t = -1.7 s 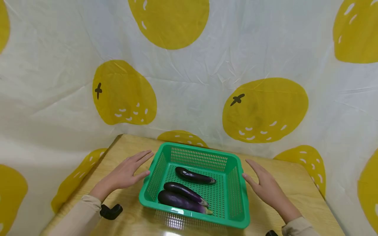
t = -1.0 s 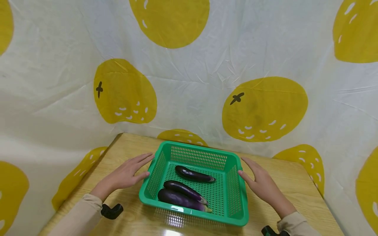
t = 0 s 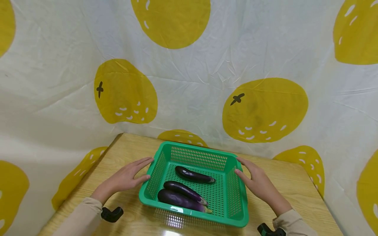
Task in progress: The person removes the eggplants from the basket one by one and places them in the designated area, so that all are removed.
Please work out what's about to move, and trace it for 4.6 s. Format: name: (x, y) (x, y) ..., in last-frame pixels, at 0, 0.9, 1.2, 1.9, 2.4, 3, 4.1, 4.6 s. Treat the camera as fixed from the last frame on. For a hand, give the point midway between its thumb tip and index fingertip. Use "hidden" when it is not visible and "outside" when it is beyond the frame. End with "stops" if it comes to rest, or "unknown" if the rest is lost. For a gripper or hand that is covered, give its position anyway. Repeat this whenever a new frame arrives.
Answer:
right hand: (240, 164) (237, 163) (235, 162) (231, 160) (230, 160) (227, 161) (223, 160) (220, 159)

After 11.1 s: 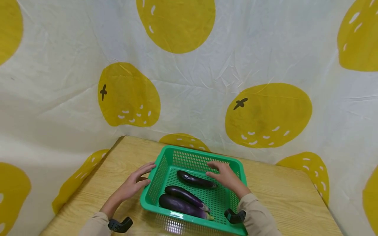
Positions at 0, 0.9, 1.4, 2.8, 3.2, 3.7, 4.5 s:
right hand: (210, 170) (209, 170) (206, 174) (204, 181) (204, 182) (202, 183) (200, 184)

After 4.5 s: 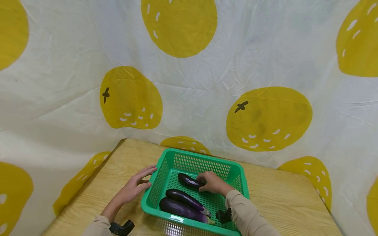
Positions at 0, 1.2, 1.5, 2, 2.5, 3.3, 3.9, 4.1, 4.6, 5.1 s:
small dark purple eggplant: (196, 184) (200, 175) (202, 173) (208, 169) (215, 168) (219, 168) (221, 169) (223, 170) (229, 171) (235, 172)
right hand: (201, 188) (206, 179) (209, 177) (216, 173) (223, 172) (227, 172) (230, 173) (232, 174) (238, 176) (244, 177)

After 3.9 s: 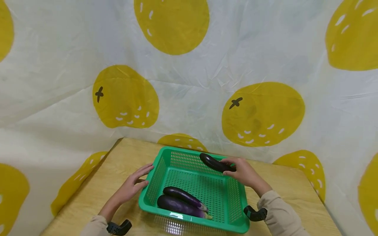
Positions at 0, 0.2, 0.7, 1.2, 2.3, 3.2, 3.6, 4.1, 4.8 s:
small dark purple eggplant: (217, 165) (219, 165) (225, 166) (231, 167) (241, 169) (244, 169) (247, 169) (249, 172) (252, 174)
right hand: (226, 168) (228, 169) (234, 171) (239, 172) (249, 174) (253, 174) (255, 174) (257, 178) (260, 180)

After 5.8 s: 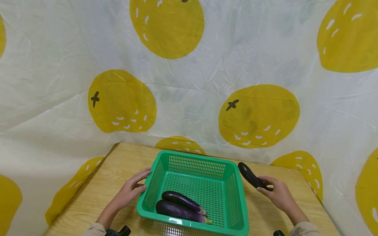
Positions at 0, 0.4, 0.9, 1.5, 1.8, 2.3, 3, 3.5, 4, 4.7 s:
small dark purple eggplant: (253, 179) (253, 181) (253, 183) (253, 188) (254, 190) (254, 194) (255, 196) stops
right hand: (262, 185) (261, 187) (260, 189) (260, 193) (261, 194) (260, 197) (260, 197) (260, 195) (260, 193) (261, 189)

